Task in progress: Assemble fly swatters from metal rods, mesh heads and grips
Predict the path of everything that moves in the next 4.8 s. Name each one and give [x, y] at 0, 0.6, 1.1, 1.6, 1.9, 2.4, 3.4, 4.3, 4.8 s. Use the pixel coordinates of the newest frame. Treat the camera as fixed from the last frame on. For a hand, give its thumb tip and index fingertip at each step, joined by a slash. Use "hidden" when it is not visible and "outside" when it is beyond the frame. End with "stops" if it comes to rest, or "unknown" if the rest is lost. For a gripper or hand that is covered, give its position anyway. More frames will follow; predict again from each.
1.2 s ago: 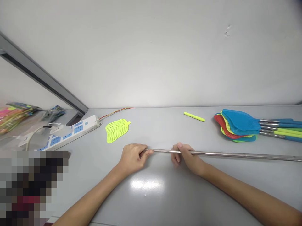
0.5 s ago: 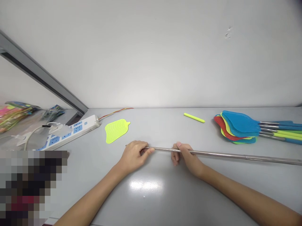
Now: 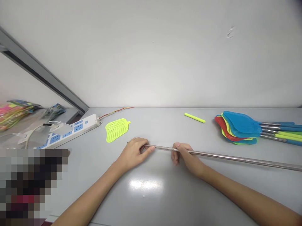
telescopic metal rod: [214, 156] [212, 160] [210, 157] [211, 157] [211, 161] [211, 163] [211, 159] [213, 149] [206, 147]
left hand: [154, 148]/[146, 152] [151, 147]/[138, 152] [151, 147]/[138, 151] [152, 147]/[139, 153] [151, 148]/[139, 153] [150, 149]/[140, 154] [153, 147]/[145, 154] [154, 148]/[146, 155] [153, 152]/[153, 149]
right hand: [175, 144]/[177, 160] [171, 146]/[175, 161] [172, 144]/[175, 160] [173, 144]/[175, 161] [172, 147]/[174, 165] [170, 151]/[173, 166] [171, 146]/[174, 162] [173, 142]/[175, 158] [173, 143]/[177, 157]

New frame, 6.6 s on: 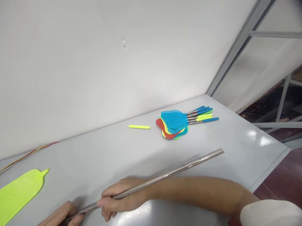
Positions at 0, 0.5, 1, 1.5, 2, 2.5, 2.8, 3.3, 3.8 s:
telescopic metal rod: [144, 185] [149, 174] [156, 144] [160, 156] [160, 159] [157, 157] [165, 159] [171, 154] [168, 142]
right hand: [102, 209]/[109, 220] [106, 195]/[111, 207] [126, 152]/[130, 168] [114, 162]/[115, 182] [118, 159]/[116, 178] [122, 157]/[119, 173] [126, 158]/[124, 174] [139, 149]/[136, 171] [144, 146]/[147, 163]

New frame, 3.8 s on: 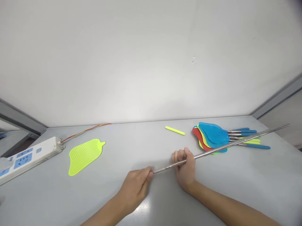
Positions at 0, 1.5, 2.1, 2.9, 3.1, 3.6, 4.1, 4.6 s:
telescopic metal rod: [212, 151] [221, 160] [215, 148] [216, 149] [215, 149] [215, 148] [216, 148] [203, 146]
left hand: [151, 173]/[146, 184] [157, 178]/[149, 191] [156, 173]/[148, 189] [154, 170]/[147, 185] [154, 170]/[147, 184] [154, 170]/[148, 185] [154, 170]/[149, 186] [154, 168]/[155, 183]
right hand: [185, 147]/[185, 164] [188, 155]/[186, 173] [178, 151]/[178, 171] [176, 151]/[174, 172] [176, 151]/[172, 173] [172, 152]/[170, 174] [170, 152]/[169, 177] [169, 149]/[170, 172]

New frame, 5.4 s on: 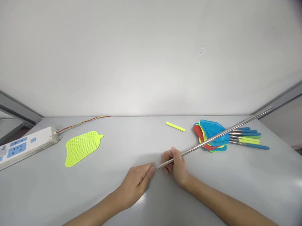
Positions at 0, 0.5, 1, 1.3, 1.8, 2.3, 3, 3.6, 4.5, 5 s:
telescopic metal rod: [208, 141] [222, 149] [211, 150] [212, 154] [221, 171] [217, 172] [193, 163] [185, 168] [198, 176] [193, 183]
left hand: [154, 168]/[147, 181] [151, 162]/[146, 176] [148, 157]/[147, 172] [152, 160]/[151, 166] [147, 156]/[146, 154] [138, 149]/[139, 146] [147, 157]/[149, 157] [144, 167]/[147, 173] [147, 167]/[148, 177] [146, 159]/[146, 169]
right hand: [171, 147]/[171, 168] [170, 148]/[169, 167] [168, 146]/[166, 165] [167, 147]/[165, 166] [171, 149]/[173, 167] [182, 148]/[176, 163] [166, 148]/[165, 167] [162, 156]/[163, 183] [160, 160]/[161, 186] [155, 161]/[159, 183]

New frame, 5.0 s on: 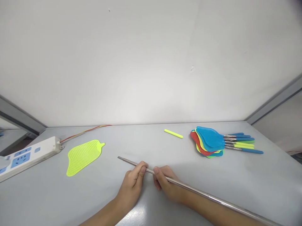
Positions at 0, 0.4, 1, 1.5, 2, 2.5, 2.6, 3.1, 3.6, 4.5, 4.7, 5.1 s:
telescopic metal rod: [191, 189] [195, 191] [201, 190] [205, 187] [184, 170] [181, 182] [181, 182] [173, 176] [172, 177] [169, 174] [167, 170] [173, 162]
left hand: [146, 166]/[146, 177] [148, 174]/[151, 169] [147, 176]/[149, 175] [155, 179]/[153, 167] [157, 172]/[150, 173] [159, 179]/[148, 171] [160, 180]/[149, 168] [153, 174]/[146, 180] [151, 176]/[147, 183] [150, 176]/[151, 183] [152, 173]/[152, 177] [150, 163]/[143, 162]
right hand: [154, 168]/[159, 191] [152, 172]/[156, 192] [152, 170]/[155, 189] [155, 171]/[161, 189] [172, 154]/[172, 172] [157, 168]/[163, 186] [155, 168]/[163, 186] [156, 167]/[160, 187] [153, 169]/[158, 189] [154, 167]/[160, 188] [154, 163]/[161, 183] [158, 156]/[166, 171]

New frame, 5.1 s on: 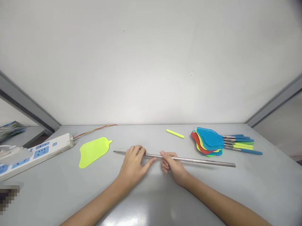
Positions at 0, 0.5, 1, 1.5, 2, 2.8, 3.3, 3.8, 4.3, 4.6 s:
telescopic metal rod: [175, 158] [150, 147] [160, 169] [164, 182] [167, 185] [172, 189] [171, 185] [171, 183] stops
left hand: [153, 158]/[147, 157] [142, 150]/[131, 154] [148, 167]/[136, 166] [151, 178]/[140, 179] [153, 182]/[142, 181] [155, 186]/[146, 190] [155, 184]/[150, 189] [152, 179]/[144, 180] [144, 177]/[134, 178] [145, 178]/[137, 183]
right hand: [161, 151]/[168, 166] [155, 160]/[154, 170] [154, 169]/[151, 179] [153, 177]/[159, 188] [154, 180]/[158, 190] [155, 185]/[160, 195] [154, 183]/[160, 192] [153, 179]/[161, 190] [153, 179]/[159, 191] [154, 181]/[161, 192]

